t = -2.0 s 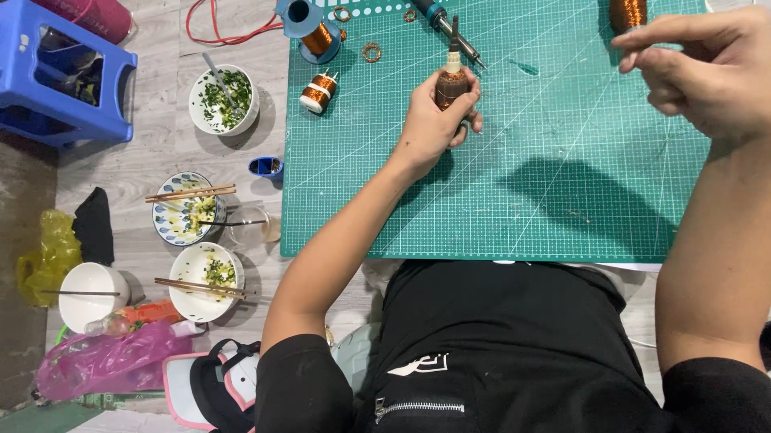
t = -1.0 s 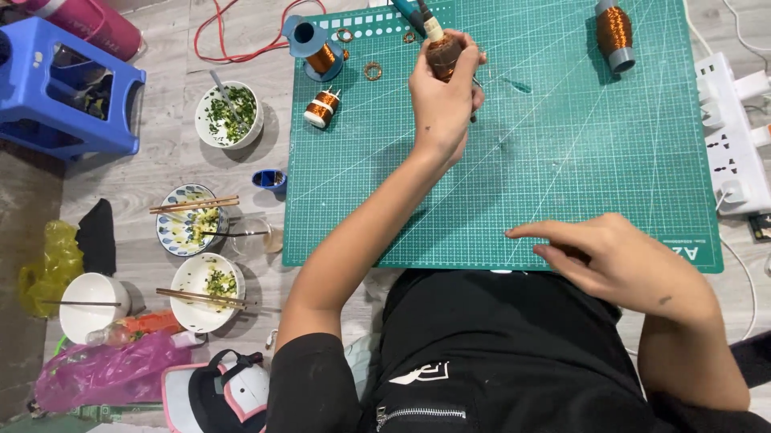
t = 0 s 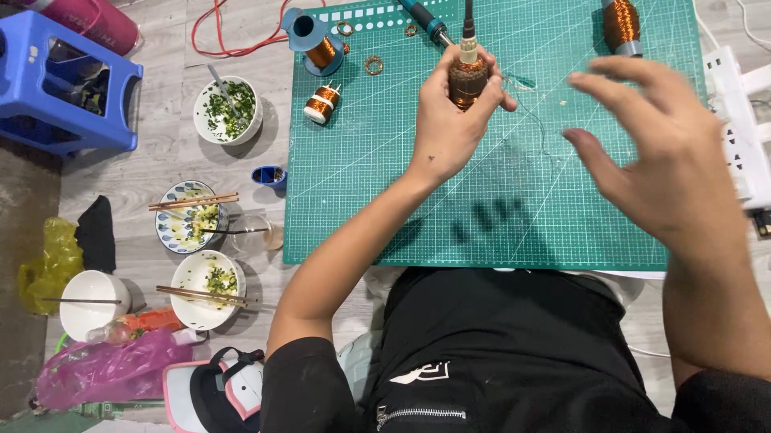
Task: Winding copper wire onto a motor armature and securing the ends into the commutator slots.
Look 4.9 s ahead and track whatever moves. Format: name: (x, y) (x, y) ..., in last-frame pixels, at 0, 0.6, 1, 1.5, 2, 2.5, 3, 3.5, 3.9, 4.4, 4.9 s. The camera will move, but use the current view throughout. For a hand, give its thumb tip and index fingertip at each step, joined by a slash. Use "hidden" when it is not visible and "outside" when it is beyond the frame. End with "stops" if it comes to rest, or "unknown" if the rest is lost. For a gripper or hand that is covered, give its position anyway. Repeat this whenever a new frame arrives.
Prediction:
copper-wound motor armature: (469, 79) (486, 83) (488, 76) (526, 48) (454, 39) (469, 108) (451, 117) (450, 120) (447, 121) (429, 109) (422, 103)
thin copper wire strand: (542, 132) (537, 110) (536, 95) hidden hidden hidden (519, 109) (517, 91) (516, 75) hidden hidden
left hand: (500, 83)/(496, 62) (524, 95)/(517, 70) (522, 85)/(519, 60) (566, 52)/(564, 36) (489, 26)/(484, 22) (495, 108)/(491, 103) (477, 114)/(470, 108) (478, 123)/(473, 113) (478, 125)/(469, 110) (460, 104)/(453, 97) (452, 100)/(445, 87)
right hand: (578, 130)/(579, 77) (548, 81)/(548, 81) (546, 87)/(545, 81) (523, 115)/(517, 80) (514, 138)/(597, 18) outside/(608, 26) (531, 16)/(549, 52) outside/(517, 16) outside/(545, 16) (500, 109)/(508, 118) (512, 120)/(498, 122)

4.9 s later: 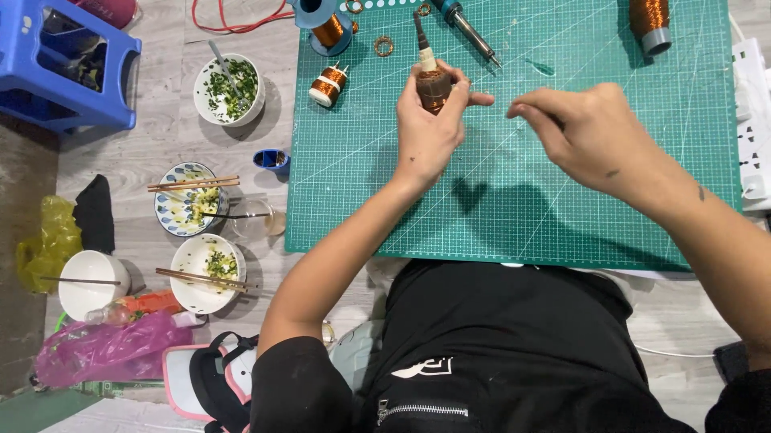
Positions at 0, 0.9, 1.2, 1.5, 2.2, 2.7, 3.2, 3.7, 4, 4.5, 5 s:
copper-wound motor armature: (434, 89) (481, 130) (466, 132) (449, 71) (458, 14) (446, 38) (378, 42) (343, 54) (349, 73) (419, 95) (486, 80)
thin copper wire strand: hidden hidden hidden hidden (526, 89) (605, 50) (625, 61) (640, 69) (635, 90) (590, 89) (544, 87)
left hand: (466, 86)/(460, 72) (497, 146)/(502, 116) (503, 149)/(497, 127) (506, 78)/(487, 56) (505, 12)/outside (483, 35)/(474, 24) (417, 52)/(404, 34) (383, 61)/(371, 50) (388, 83)/(372, 67) (448, 114)/(442, 100) (519, 96)/(516, 81)
right hand: (530, 109)/(515, 111) (586, 41)/(601, 41) (601, 38)/(597, 36) (543, 97)/(519, 84) (603, 117)/(509, 157) (690, 65)/(653, 97) (741, 17)/(762, 30) (725, 65)/(704, 81) (688, 88)/(682, 92) (681, 139)/(689, 60) (526, 121)/(530, 87)

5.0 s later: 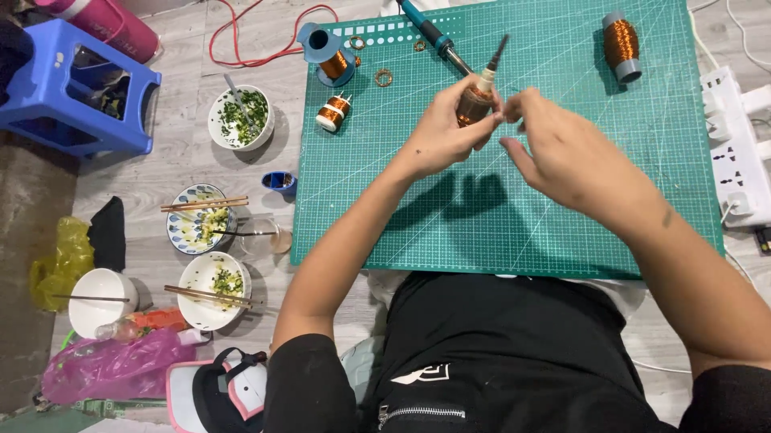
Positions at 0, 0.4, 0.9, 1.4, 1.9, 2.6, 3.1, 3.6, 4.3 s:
copper-wound motor armature: (473, 106) (457, 101) (470, 112) (478, 112) (473, 110) (486, 108) (488, 104) (483, 78) (487, 112)
thin copper wire strand: (526, 114) (494, 112) (507, 92) (514, 85) (509, 89) (510, 89) hidden hidden (507, 101)
left hand: (503, 120)/(500, 107) (485, 108)/(481, 98) (467, 94)/(487, 84) (470, 95)/(489, 98) (467, 102)/(484, 82) (482, 112)/(499, 74) (479, 116)/(486, 64) (482, 101)/(465, 55) (485, 114)/(490, 89)
right hand: (510, 142)/(512, 112) (500, 112)/(506, 107) (522, 96)/(524, 90) (531, 87)/(534, 80) (532, 94)/(524, 87) (534, 86)/(509, 89) (527, 102)/(493, 100) (492, 134)/(480, 125) (525, 101)/(513, 97)

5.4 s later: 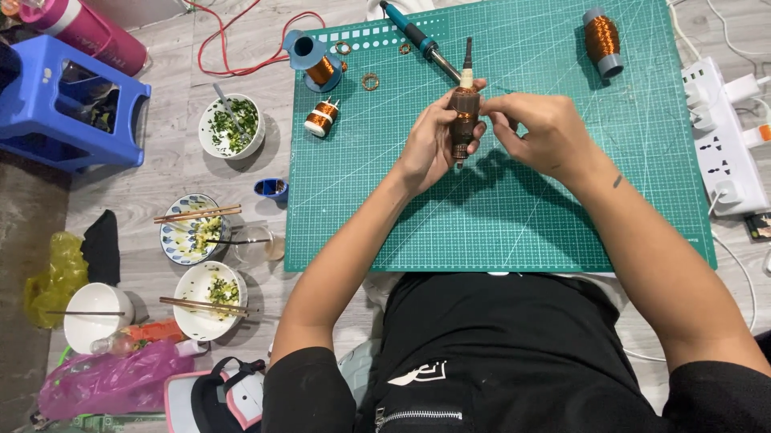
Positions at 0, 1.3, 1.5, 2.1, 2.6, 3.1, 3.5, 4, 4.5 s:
copper-wound motor armature: (464, 114) (458, 118) (465, 118) (450, 108) (443, 108) (431, 98) (428, 94) (440, 100) (413, 90)
thin copper wire strand: (482, 112) (479, 120) (482, 117) (494, 93) (493, 94) hidden hidden hidden hidden
left hand: (457, 113)/(485, 79) (479, 121)/(477, 99) (480, 117)/(483, 103) (466, 110)/(473, 101) (454, 103)/(461, 87) (450, 101)/(447, 76) (447, 96)/(451, 84) (452, 100)/(459, 81) (429, 89)/(430, 77)
right hand: (496, 120)/(482, 107) (485, 117)/(480, 116) (489, 114)/(484, 113) (490, 133)/(497, 76) (515, 94)/(508, 84) (475, 151)/(467, 140) (469, 151)/(459, 135) (474, 147)/(516, 37) (614, 39)/outside

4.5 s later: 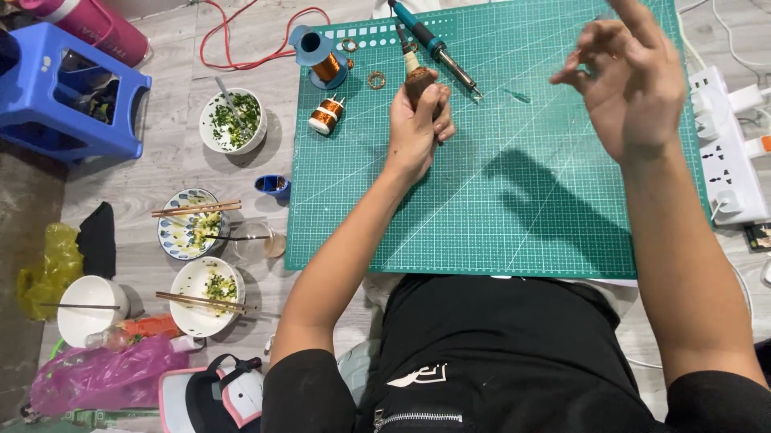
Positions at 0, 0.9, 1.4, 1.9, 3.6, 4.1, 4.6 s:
copper-wound motor armature: (420, 87) (390, 73) (400, 74) (423, 85) (443, 101) (489, 142) (496, 142)
thin copper wire strand: hidden (641, 100) (614, 84) (585, 67) hidden hidden hidden
left hand: (438, 86)/(438, 74) (407, 71)/(405, 59) (416, 73)/(416, 64) (444, 88)/(447, 75) (470, 109)/(466, 90) (510, 165)/(513, 134) (511, 168)/(520, 138)
right hand: (629, 40)/outside (741, 124)/(716, 107) unknown

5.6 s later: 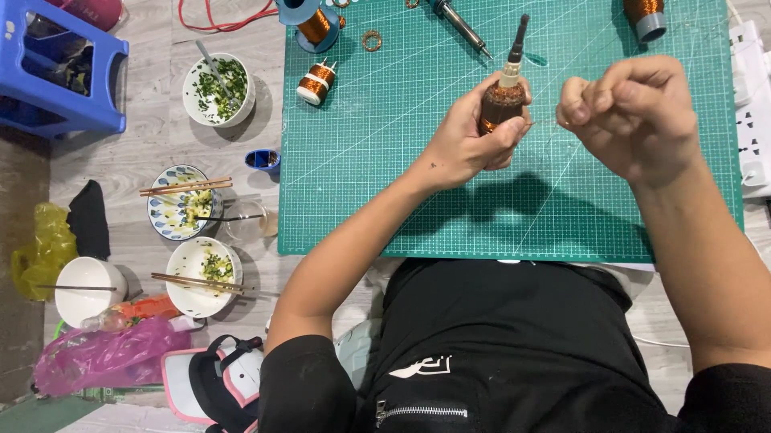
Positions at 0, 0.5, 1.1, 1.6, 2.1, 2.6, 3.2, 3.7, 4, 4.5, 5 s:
copper-wound motor armature: (501, 106) (498, 108) (502, 113) (510, 119) (498, 104) (495, 100) (488, 94) (489, 96) (486, 93) (482, 90) (474, 81)
thin copper wire strand: (545, 121) (539, 121) (538, 122) (555, 123) (549, 107) (540, 117) (526, 103) (532, 95) (536, 94) (538, 94) (546, 88)
left hand: (524, 127)/(528, 99) (519, 130)/(527, 100) (521, 136)/(529, 108) (526, 142)/(534, 115) (520, 115)/(523, 105) (519, 113)/(523, 94) (512, 104)/(514, 83) (511, 108)/(513, 84) (506, 101)/(511, 84) (502, 94)/(508, 83) (491, 86)/(498, 76)
right hand: (618, 96)/(606, 115) (586, 111)/(602, 97) (585, 96)/(604, 99) (566, 116)/(609, 105) (572, 79)/(556, 91) (574, 83)/(562, 108) (585, 115)/(557, 119) (543, 106)/(554, 38) (555, 98)/(560, 55) (562, 92)/(568, 115) (583, 99)/(603, 114)

